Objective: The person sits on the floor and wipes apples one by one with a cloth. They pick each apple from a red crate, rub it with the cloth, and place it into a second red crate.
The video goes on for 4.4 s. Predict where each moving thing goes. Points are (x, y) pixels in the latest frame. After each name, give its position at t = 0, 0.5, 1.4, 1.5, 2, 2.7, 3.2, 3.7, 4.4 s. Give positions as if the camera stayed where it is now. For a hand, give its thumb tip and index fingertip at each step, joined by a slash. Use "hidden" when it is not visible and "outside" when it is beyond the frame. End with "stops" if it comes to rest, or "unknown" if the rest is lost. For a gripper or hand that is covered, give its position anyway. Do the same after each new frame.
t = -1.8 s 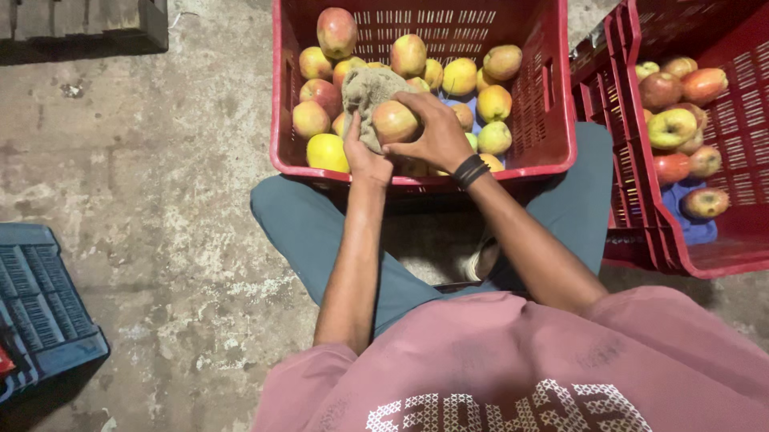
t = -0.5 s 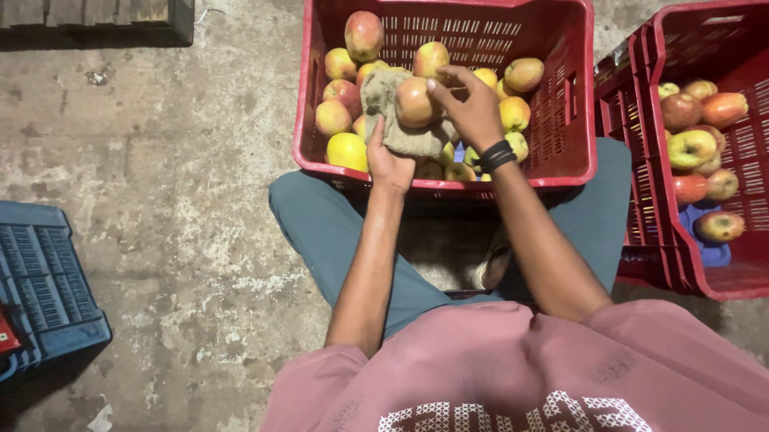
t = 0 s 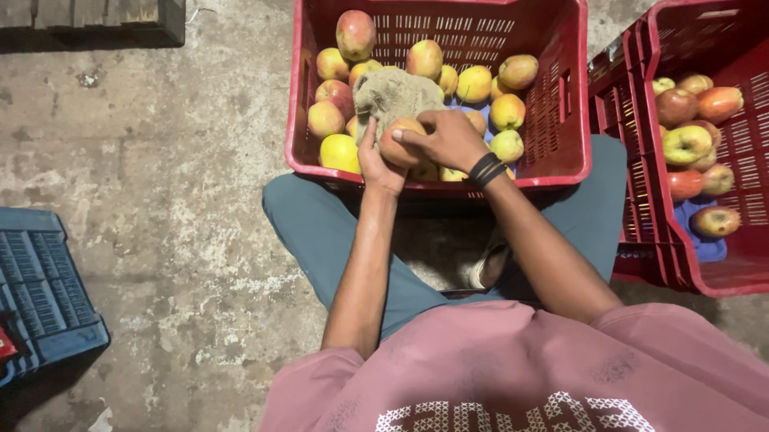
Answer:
beige cloth: (396, 96) (388, 114) (384, 101) (397, 94) (389, 112) (399, 103) (392, 108) (394, 114) (397, 94)
reddish-green apple: (402, 142) (416, 98) (403, 117) (403, 130) (413, 123) (410, 156) (419, 132) (425, 91) (400, 140)
right hand: (399, 136)/(428, 139) (404, 121)/(411, 65) (392, 136)/(401, 86) (395, 152)/(396, 104) (421, 108)/(435, 84) (416, 164)/(407, 134) (409, 154)/(412, 107) (416, 105)/(439, 63) (399, 156)/(400, 112)

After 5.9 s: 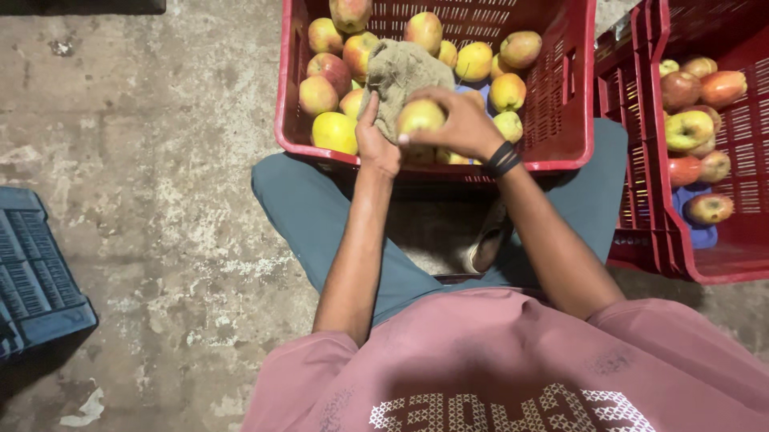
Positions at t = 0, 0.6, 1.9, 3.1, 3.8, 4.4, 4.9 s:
beige cloth: (401, 79) (398, 85) (389, 85) (402, 77) (381, 80) (389, 89) (402, 68)
reddish-green apple: (421, 122) (422, 118) (425, 85) (412, 128) (404, 107) (430, 101) (385, 122)
left hand: (373, 94)/(392, 79) (373, 93)/(388, 76) (368, 88)/(384, 70) (367, 96)/(384, 81) (364, 98)/(385, 79) (362, 93)/(378, 72) (359, 98)/(383, 87)
right hand: (409, 138)/(412, 101) (407, 129)/(416, 95) (408, 109)/(425, 56) (411, 127)/(416, 110) (412, 121)/(417, 84) (413, 114)/(432, 71) (393, 150)/(389, 79)

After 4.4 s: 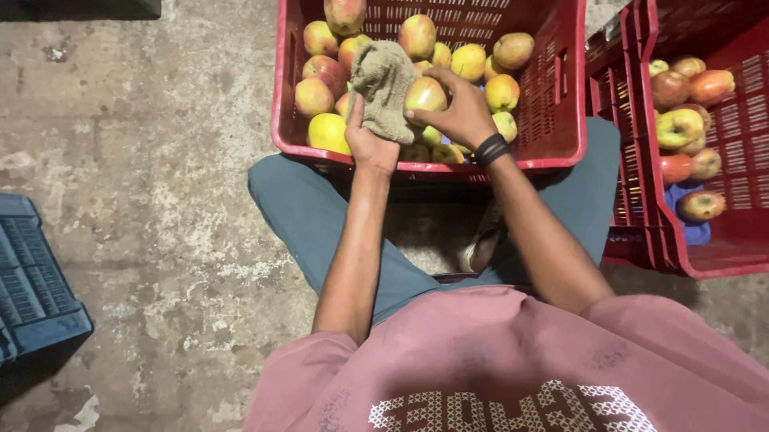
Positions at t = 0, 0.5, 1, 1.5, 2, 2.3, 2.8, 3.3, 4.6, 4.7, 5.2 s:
beige cloth: (384, 89) (397, 68) (391, 85) (384, 83) (392, 75) (392, 77) (387, 56) (400, 91) (400, 103) (391, 88) (396, 90)
reddish-green apple: (425, 101) (381, 121) (424, 130) (414, 96) (409, 102) (411, 102) (398, 88) (422, 118) (428, 78) (421, 100) (598, 79)
left hand: (357, 94)/(373, 73) (354, 99)/(378, 87) (356, 96)/(372, 75) (364, 94)/(383, 74) (380, 94)/(403, 78) (368, 94)/(388, 75) (372, 91)/(394, 77) (378, 88)/(399, 73) (363, 94)/(389, 74) (361, 97)/(387, 77) (349, 100)/(364, 78)
right hand: (408, 113)/(426, 71) (389, 149)/(384, 78) (425, 155)/(416, 105) (413, 123)/(428, 55) (405, 121)/(405, 72) (412, 129)/(426, 52) (398, 115)/(402, 58) (425, 142)/(420, 88) (439, 79)/(434, 61) (431, 110)/(429, 93) (601, 93)/(621, 65)

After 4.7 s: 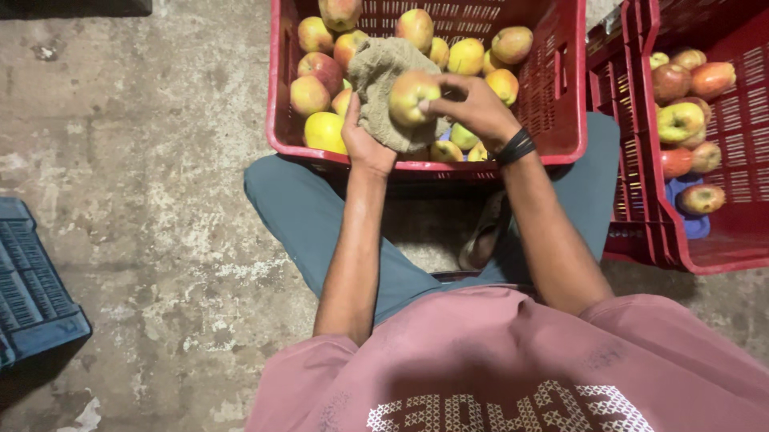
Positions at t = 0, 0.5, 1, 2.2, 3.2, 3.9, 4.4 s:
beige cloth: (384, 86) (390, 88) (378, 82) (384, 89) (400, 73) (382, 84) (382, 95)
reddish-green apple: (415, 98) (595, 75) (702, 159) (665, 205) stops
red and yellow apple: (415, 29) (415, 29) (415, 29) (422, 13) (409, 124) (407, 120) (410, 97)
left hand: (355, 95)/(380, 75) (342, 99)/(357, 76) (329, 98)/(346, 69) (338, 90)/(365, 65) (369, 107)/(405, 87) (361, 109)/(392, 83) (355, 102)/(375, 77)
right hand: (426, 109)/(423, 91) (598, 89)/(618, 60) (734, 135)/(740, 143) (437, 27)/(441, 4) (403, 132)/(405, 87) (403, 125)/(406, 84) (404, 117)/(422, 66)

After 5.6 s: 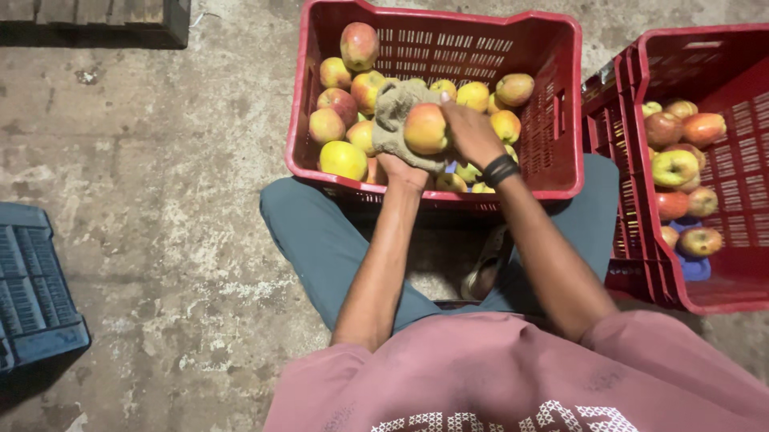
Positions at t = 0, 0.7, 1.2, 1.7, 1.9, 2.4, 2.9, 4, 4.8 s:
beige cloth: (396, 115) (411, 108) (405, 107) (398, 113) (389, 111) (403, 112) (400, 112) (396, 107) (410, 100)
red and yellow apple: (427, 128) (432, 145) (434, 136) (436, 102) (428, 123) (443, 113) (434, 134) (428, 128) (438, 132)
left hand: (381, 122)/(403, 104) (396, 121)/(425, 110) (383, 121)/(408, 103) (390, 120)/(411, 102) (367, 126)/(389, 104) (385, 119)/(408, 103) (373, 122)/(396, 102) (379, 121)/(404, 105) (393, 116)/(420, 103)
right hand: (444, 102)/(442, 117) (435, 167)/(427, 120) (434, 167)/(444, 107) (429, 135)/(446, 75) (440, 133)/(438, 91) (434, 134)/(455, 86) (437, 149)/(454, 109) (433, 145)/(445, 110) (436, 161)/(440, 105)

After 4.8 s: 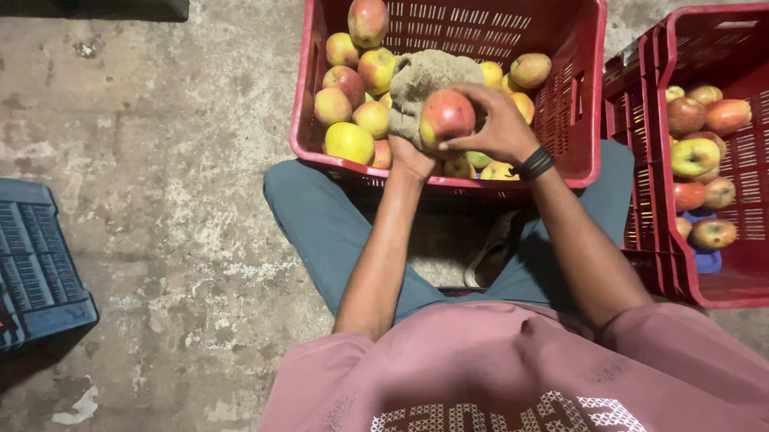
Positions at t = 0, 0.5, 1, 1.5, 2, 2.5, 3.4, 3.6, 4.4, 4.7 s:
beige cloth: (418, 84) (415, 87) (423, 93) (423, 89) (415, 89) (415, 92) (406, 93) (411, 82) (413, 87) (399, 87)
red and yellow apple: (447, 119) (439, 119) (469, 81) (453, 123) (445, 116) (452, 103) (434, 111) (432, 118) (439, 122) (428, 101)
left hand: (400, 100)/(428, 87) (391, 103)/(425, 90) (405, 100)/(431, 83) (394, 110)/(416, 93) (395, 108)/(430, 92) (398, 100)/(427, 85) (395, 101)/(428, 85) (386, 109)/(417, 92) (384, 110)/(417, 90) (390, 103)/(421, 87)
right hand: (444, 149)/(450, 89) (442, 131)/(455, 102) (459, 116)/(472, 61) (454, 127)/(458, 97) (432, 144)/(450, 84) (446, 130)/(465, 77) (442, 129)/(445, 96) (442, 133)/(440, 99) (450, 118)/(449, 106) (434, 133)/(439, 77)

